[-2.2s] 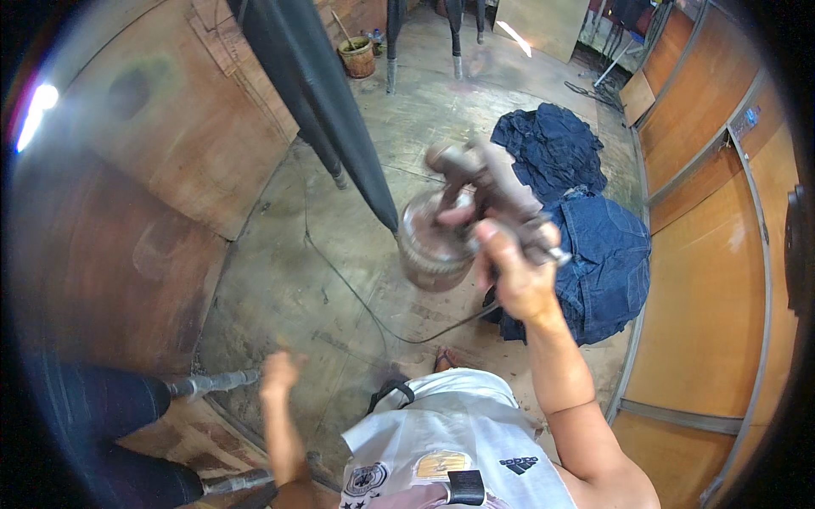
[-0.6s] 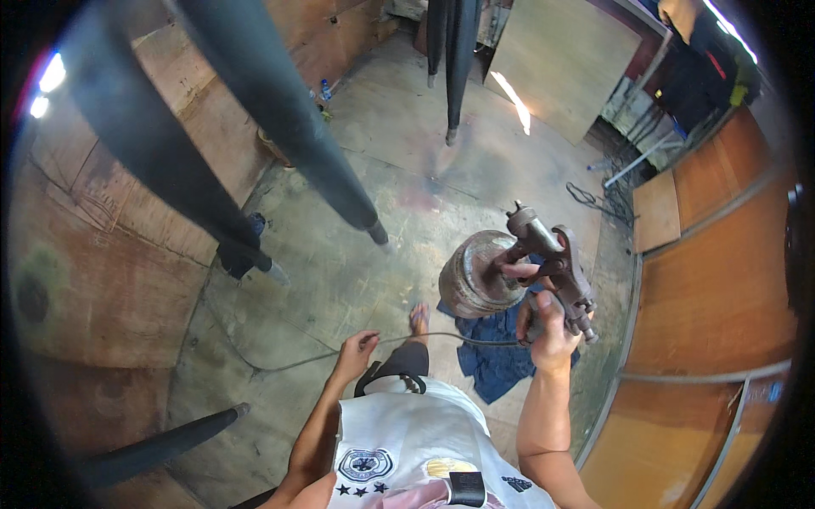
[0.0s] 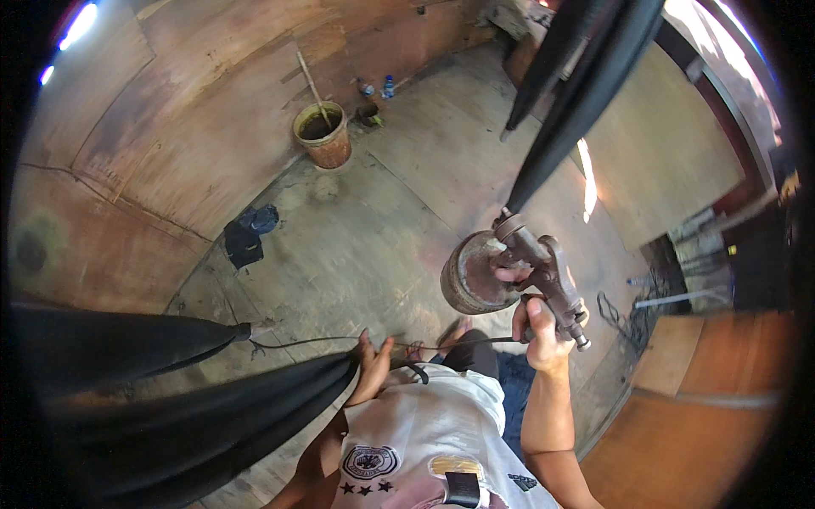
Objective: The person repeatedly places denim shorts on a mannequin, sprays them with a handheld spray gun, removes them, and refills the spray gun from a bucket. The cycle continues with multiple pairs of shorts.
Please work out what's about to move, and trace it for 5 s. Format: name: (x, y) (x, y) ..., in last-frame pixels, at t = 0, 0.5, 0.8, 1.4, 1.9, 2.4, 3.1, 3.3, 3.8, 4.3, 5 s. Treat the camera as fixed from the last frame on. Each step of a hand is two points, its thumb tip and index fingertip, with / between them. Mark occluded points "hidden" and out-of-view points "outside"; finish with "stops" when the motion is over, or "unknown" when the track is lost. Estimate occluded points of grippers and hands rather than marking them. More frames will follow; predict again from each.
metal spray gun: (541, 265) (441, 91) (395, 71) (377, 29) outside (381, 0) (365, 25) (353, 55) (341, 89) stops
metal spray gun cup: (480, 274) (397, 134) (373, 101) (362, 49) (378, 21) (372, 30) (372, 100) (364, 117) (362, 140) (366, 142) (364, 147)
black air hose: (325, 338) (328, 132) (311, 83) (299, 33) (314, 5) (290, 52) (306, 125) (315, 145) (325, 185) (325, 180) (323, 282)
left hand: (391, 339)/(368, 326) (358, 174)/(383, 143) (347, 139)/(362, 118) (349, 79)/(363, 65) (362, 53)/(372, 39) (356, 46)/(369, 36) (354, 109)/(363, 96) (348, 125)/(355, 112) (348, 148)/(354, 136) (352, 148)/(358, 138) (351, 154)/(357, 143)
right hand: (528, 299)/(540, 243) (445, 126)/(422, 80) (412, 94)/(379, 60) (397, 32)/(359, 17) outside (397, 9)/(380, 4) (376, 29)/(376, 30) (360, 57)/(358, 57) (347, 91)/(346, 89) (344, 95)/(343, 94) (376, 104)/(377, 103)

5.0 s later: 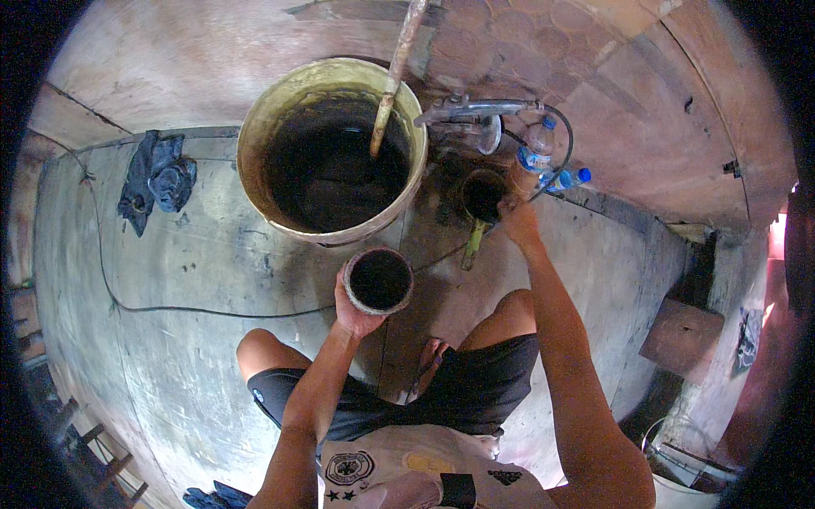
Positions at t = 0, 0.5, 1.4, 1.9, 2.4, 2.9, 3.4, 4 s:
metal spray gun cup: (378, 280) (379, 275) (372, 271) (324, 290) (287, 280) (273, 276) (275, 275) (282, 271)
small strainer with blue handle: (485, 195) (487, 197) (378, 265) (329, 284) (295, 273) (282, 261) (284, 260) (290, 253)
green plastic scoop: (481, 200) (481, 200) (481, 200) (466, 200) (393, 134) (323, 156) (328, 165) (330, 160)
left hand: (341, 265)/(377, 252) (346, 261)/(381, 249) (343, 259)/(377, 243) (292, 281)/(331, 257) (259, 282)/(289, 253) (245, 281)/(269, 249) stops
right hand: (504, 200)/(509, 197) (509, 211)/(511, 214) (475, 253)/(490, 248) (472, 271)/(479, 258) (460, 246)/(475, 214) (344, 172)/(349, 171) (341, 173)/(346, 172) (359, 171)/(367, 162)

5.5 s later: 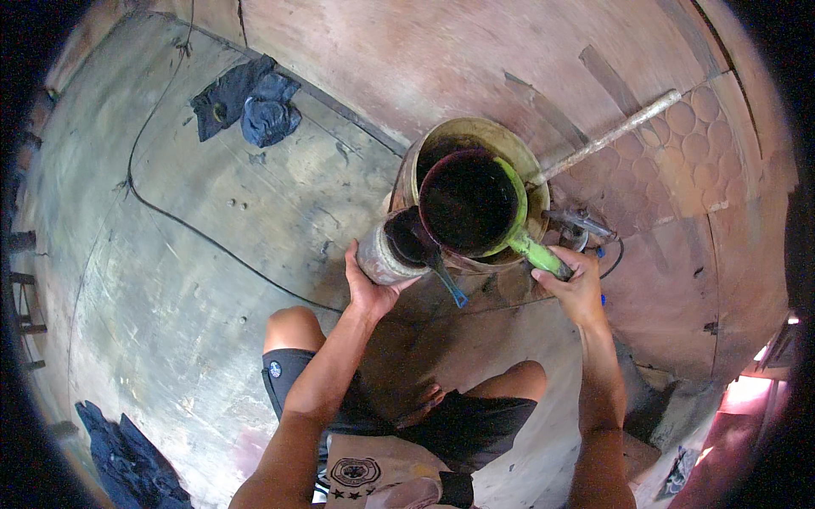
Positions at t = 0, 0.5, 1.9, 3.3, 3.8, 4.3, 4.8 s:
small strainer with blue handle: (415, 241) (414, 241) (413, 240) (410, 245) (408, 242) (402, 246) (401, 250)
green plastic scoop: (472, 204) (469, 206) (474, 204) (466, 204) (455, 199) (450, 206) (475, 187)
right hand: (534, 273)/(539, 256) (535, 279)/(540, 256) (544, 281)/(552, 256) (541, 286)/(547, 264) (531, 286)/(536, 263) (523, 287)/(531, 267) (511, 243)/(518, 224)

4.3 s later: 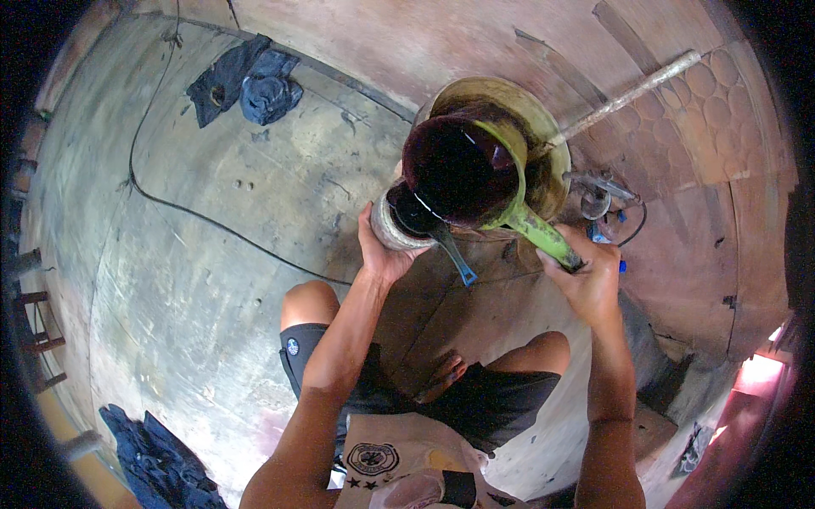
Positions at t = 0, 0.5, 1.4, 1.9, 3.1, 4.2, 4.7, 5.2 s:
metal spray gun cup: (404, 219) (405, 224) (436, 259) (439, 268) (461, 272) (464, 270) (459, 272) (453, 273)
small strainer with blue handle: (416, 214) (416, 218) (442, 256) (442, 266) (476, 270) (466, 278) (457, 283) (564, 248)
green plastic scoop: (466, 168) (484, 147) (497, 138) (581, 256) (549, 246) stops
left hand: (370, 201)/(409, 190) (367, 211)/(407, 200) (407, 237)/(445, 233) (419, 243)/(452, 245) (440, 247)/(475, 248) (436, 241)/(476, 243) (433, 243)/(472, 245) (433, 247)/(462, 249)
right hand: (547, 253)/(555, 232) (532, 206)/(537, 186) (527, 197)/(533, 185) (588, 338)/(588, 324) (493, 326)/(491, 316) (474, 335)/(476, 329) (472, 339)/(472, 336) (547, 290)/(543, 290)

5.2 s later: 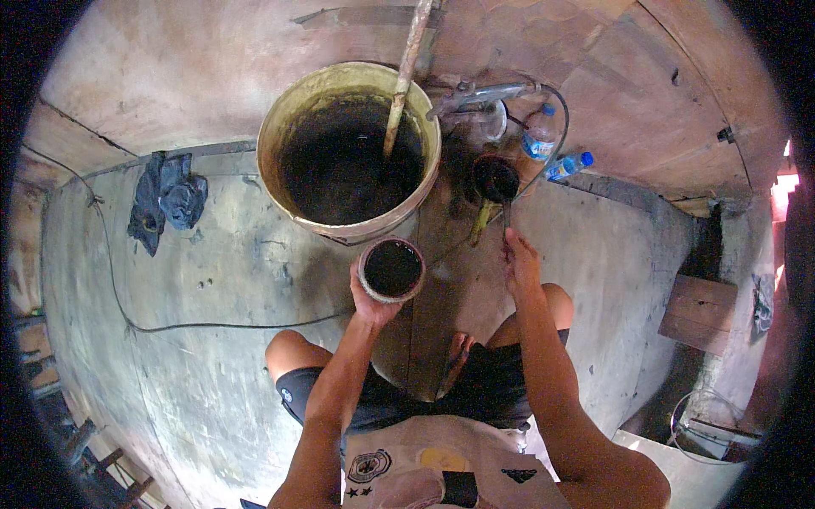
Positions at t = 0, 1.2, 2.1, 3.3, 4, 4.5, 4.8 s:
metal spray gun: (481, 95) (483, 99) (527, 188) (404, 305) (422, 288) (443, 356) (473, 445)
metal spray gun cup: (391, 270) (389, 274) (395, 263) (384, 284) (369, 283) (382, 307) (371, 379)
black air hose: (229, 324) (229, 324) (193, 347) (193, 342) (197, 330) (195, 327) (121, 350)
left hand: (358, 256)/(388, 243) (352, 261)/(387, 245) (352, 257)/(388, 235) (346, 271)/(379, 253) (330, 275)/(371, 251) (326, 280)/(383, 258) (296, 341)/(359, 295)
right hand: (506, 232)/(504, 233) (475, 115)/(485, 99) (516, 215)/(518, 192) (403, 320)/(394, 288) (412, 322)/(419, 296) (446, 366)/(440, 333) (449, 453)/(430, 418)

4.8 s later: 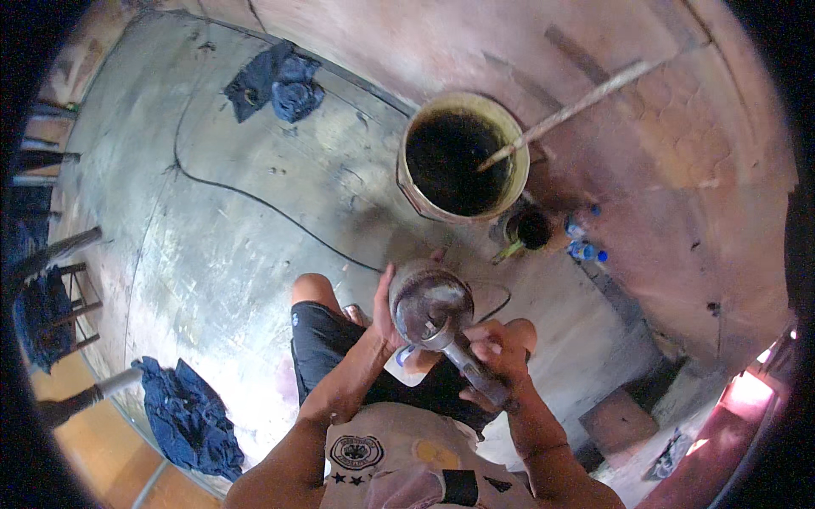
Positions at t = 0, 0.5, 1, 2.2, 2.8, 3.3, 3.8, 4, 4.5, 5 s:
metal spray gun cup: (428, 300) outside hidden hidden hidden hidden hidden hidden hidden hidden
black air hose: (261, 201) (150, 218) hidden (68, 357) (66, 368) (40, 322) (32, 264) (25, 249) hidden (27, 217)
left hand: (384, 259)/(437, 254) (302, 401)/(412, 397) unknown

